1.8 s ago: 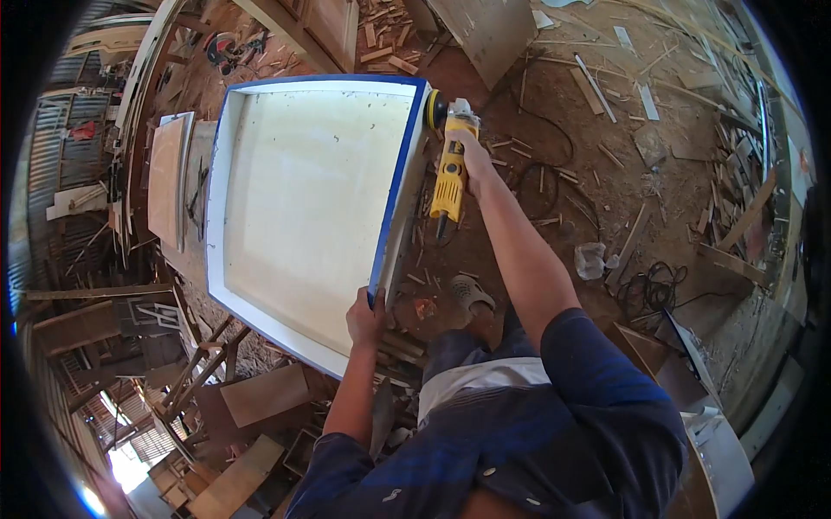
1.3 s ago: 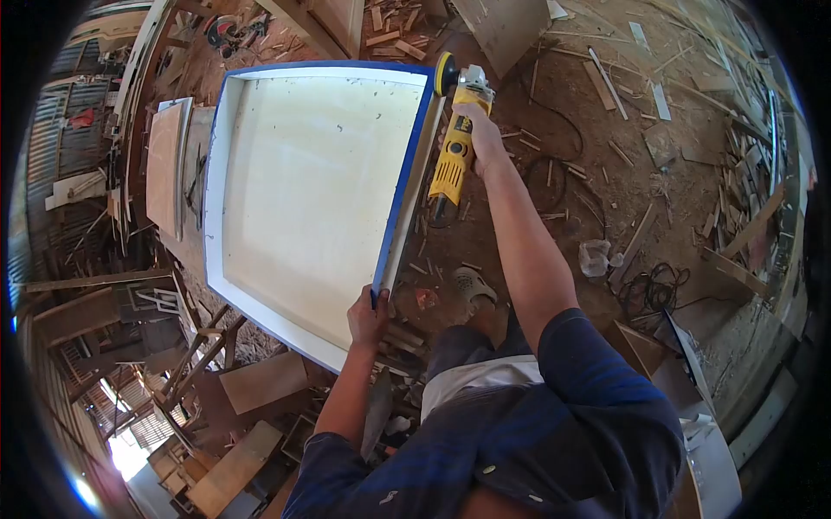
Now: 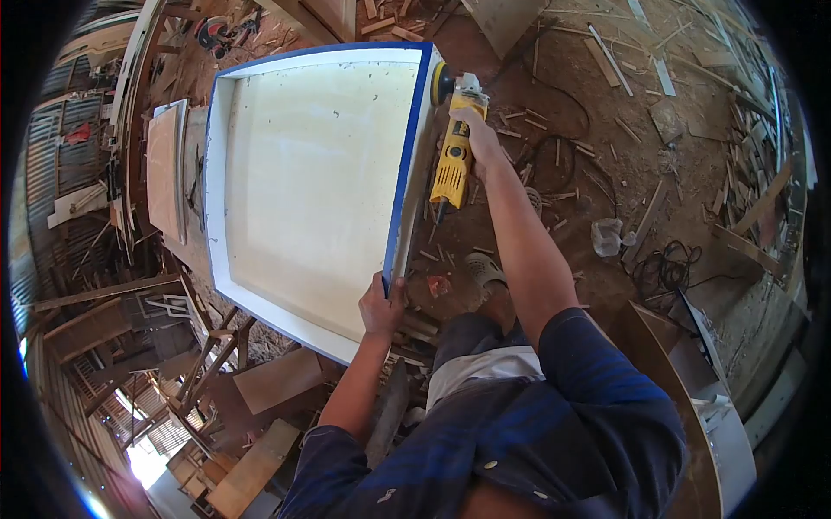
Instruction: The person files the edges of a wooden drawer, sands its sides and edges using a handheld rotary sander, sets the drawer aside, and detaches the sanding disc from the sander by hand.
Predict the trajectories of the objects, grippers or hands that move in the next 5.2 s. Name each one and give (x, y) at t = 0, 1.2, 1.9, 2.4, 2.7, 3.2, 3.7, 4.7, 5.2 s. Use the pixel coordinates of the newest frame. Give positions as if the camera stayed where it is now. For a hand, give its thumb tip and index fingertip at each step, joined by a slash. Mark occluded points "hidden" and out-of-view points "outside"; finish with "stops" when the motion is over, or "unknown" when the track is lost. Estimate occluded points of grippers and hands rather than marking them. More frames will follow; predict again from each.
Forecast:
white wooden drawer with blue edges: (314, 188) (307, 214) (307, 232) (299, 239) (299, 242) (300, 247) (306, 249) stops
yellow handheld rotary sander: (457, 145) (427, 259) (418, 307) (407, 355) (408, 353) (405, 367) (402, 384) (401, 399) (400, 400)
left hand: (402, 278)/(388, 277) (378, 278)/(390, 284) (382, 292)/(389, 276) (374, 330)/(385, 286) unknown
right hand: (455, 113)/(450, 121) (421, 238)/(418, 239) (412, 291)/(410, 285) (402, 347)/(400, 341) (401, 347)/(400, 336) (400, 360)/(399, 351) (396, 380)/(395, 371) (395, 393)/(394, 386) (394, 394)/(395, 385)

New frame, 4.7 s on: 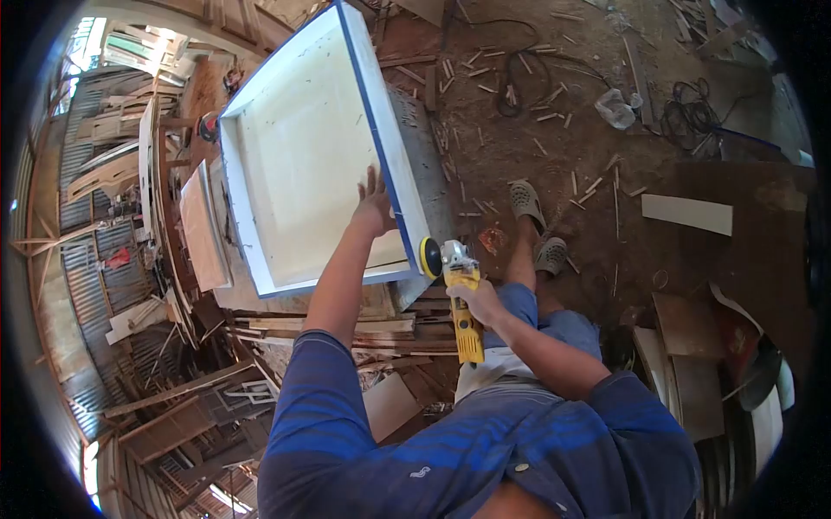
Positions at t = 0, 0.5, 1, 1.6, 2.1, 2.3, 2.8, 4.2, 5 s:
yellow handheld rotary sander: (462, 301) (463, 304) (460, 272) (436, 188) (458, 286) (457, 296) (433, 203) (394, 73) (372, 33)
right hand: (450, 290)/(449, 288) (449, 292)/(450, 287) (447, 260)/(448, 259) (421, 173)/(424, 179) (445, 274)/(445, 272) (443, 286)/(442, 281) (417, 191)/(420, 195) (376, 55)/(382, 68) (358, 19)/(364, 33)

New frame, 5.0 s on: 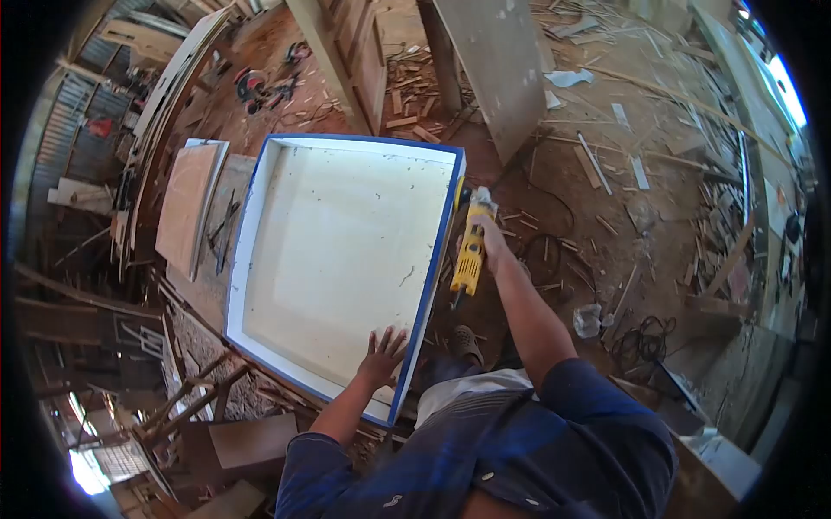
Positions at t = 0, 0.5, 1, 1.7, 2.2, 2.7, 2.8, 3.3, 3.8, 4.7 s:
white wooden drawer with blue edges: (340, 259) (341, 260) (341, 260) (341, 260) (350, 253) (335, 252) (321, 251) (221, 239) (218, 236) (221, 277)
yellow handheld rotary sander: (474, 241) (513, 173) (542, 159) (517, 173) (456, 207) (433, 222) (430, 222) (380, 221) (418, 217) (483, 238)
left hand: (394, 385)/(411, 344) (463, 257)/(451, 245) (539, 211)/(535, 169) (401, 254)/(381, 242) (235, 273)/(217, 271) (215, 269)/(208, 271) (198, 269)/(192, 271) (104, 296)/(100, 300) (103, 365)/(95, 368) (116, 389)/(98, 394)
right hand: (473, 219)/(466, 229) (513, 148)/(506, 158) (535, 143)/(528, 155) (516, 147)/(507, 159) (458, 192)/(447, 192) (432, 214)/(429, 207) (429, 214)/(425, 207) (378, 211)/(374, 211) (411, 212)/(407, 208) (475, 231)/(470, 229)

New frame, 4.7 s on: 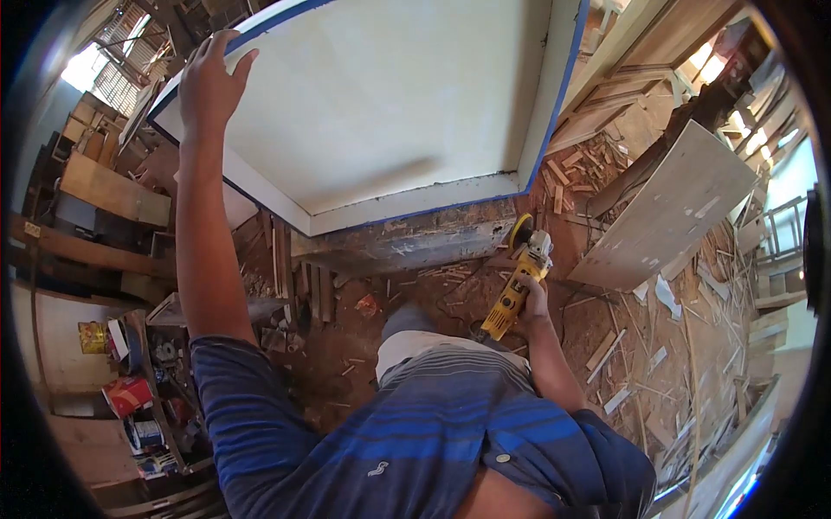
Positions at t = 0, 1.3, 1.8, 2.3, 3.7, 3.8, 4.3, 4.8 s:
white wooden drawer with blue edges: (383, 97) (315, 125) (313, 131) (316, 110) (287, 138) stops
yellow handheld rotary sander: (518, 285) (329, 84) (357, 97) (402, 256) (328, 263) (343, 264) (315, 262) (365, 265)
left hand: (252, 50)/(234, 34) (236, 113)/(214, 47) (238, 111)/(213, 55) (199, 104)/(186, 70) (181, 123)/(173, 84) (181, 125)/(176, 84) (179, 126)/(187, 86) (177, 128)/(192, 89)
right hand: (521, 276)/(519, 272) (340, 52)/(355, 50) (371, 66)/(387, 63) (389, 241)/(403, 238) (316, 256)/(336, 255) (331, 255)/(351, 255) (302, 257)/(320, 255) (354, 256)/(372, 259)

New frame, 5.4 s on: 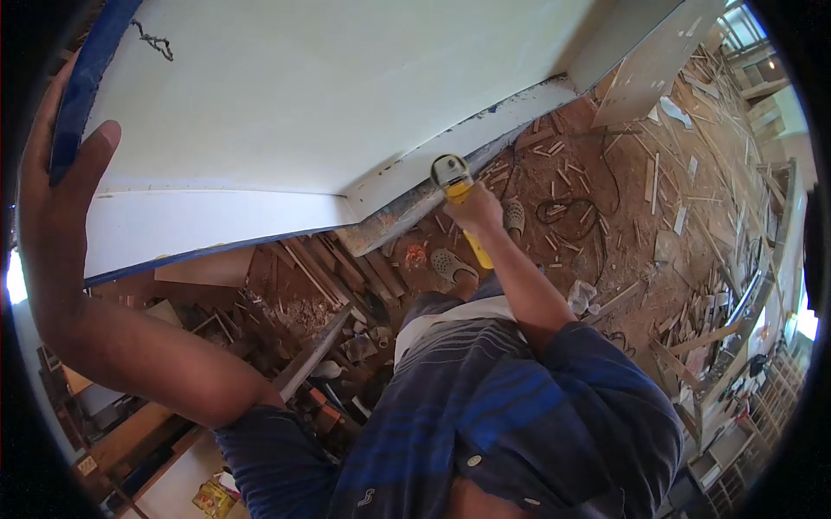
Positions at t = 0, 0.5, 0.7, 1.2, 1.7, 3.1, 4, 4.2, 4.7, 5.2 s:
white wooden drawer with blue edges: (318, 91) (329, 87) (326, 85) (345, 68) (371, 37) (377, 15) (375, 16) (376, 11) (371, 11) (363, 16)
yellow handheld rotary sander: (466, 210) (419, 227) (427, 221) (517, 179) (511, 175) (556, 149) (598, 125) (599, 123) (605, 134) (574, 140)
left hand: (113, 134)/(97, 49) (105, 137)/(66, 85) unknown
right hand: (450, 206)/(471, 195) (411, 235)/(427, 216) (418, 231)/(435, 213) (503, 174)/(520, 169) (502, 180)/(518, 171) (552, 154)/(566, 148) (593, 124)/(602, 124) (597, 122)/(605, 122) (597, 130)/(608, 132) (569, 143)/(582, 138)

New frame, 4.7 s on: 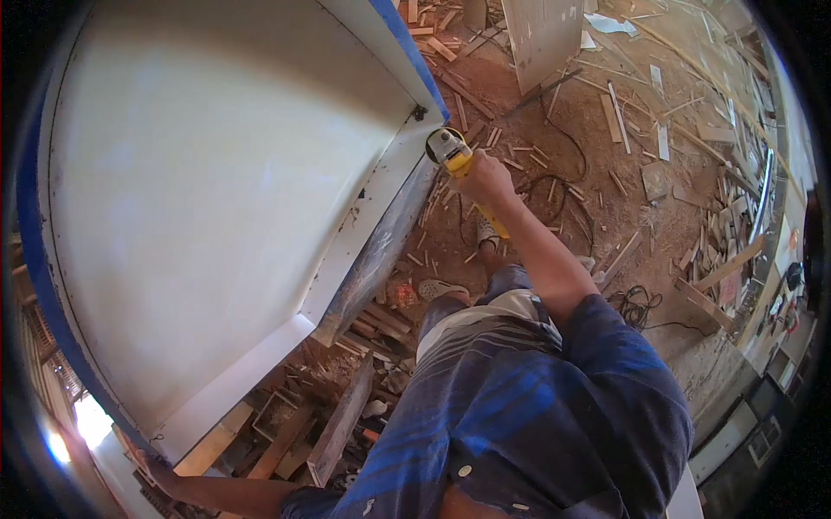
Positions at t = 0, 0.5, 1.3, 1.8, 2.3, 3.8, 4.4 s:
white wooden drawer with blue edges: (212, 201) (210, 207) (208, 238) (208, 263) (213, 301) (216, 367) (211, 357)
yellow handheld rotary sander: (469, 175) (432, 208) (446, 205) (375, 291) (381, 294) (350, 340) (345, 350)
right hand: (454, 181)/(476, 166) (424, 218)/(443, 196) (432, 211)/(452, 193) (371, 301)/(384, 281) (376, 305)/(389, 285) (348, 353)/(357, 330) (347, 360)/(351, 339)

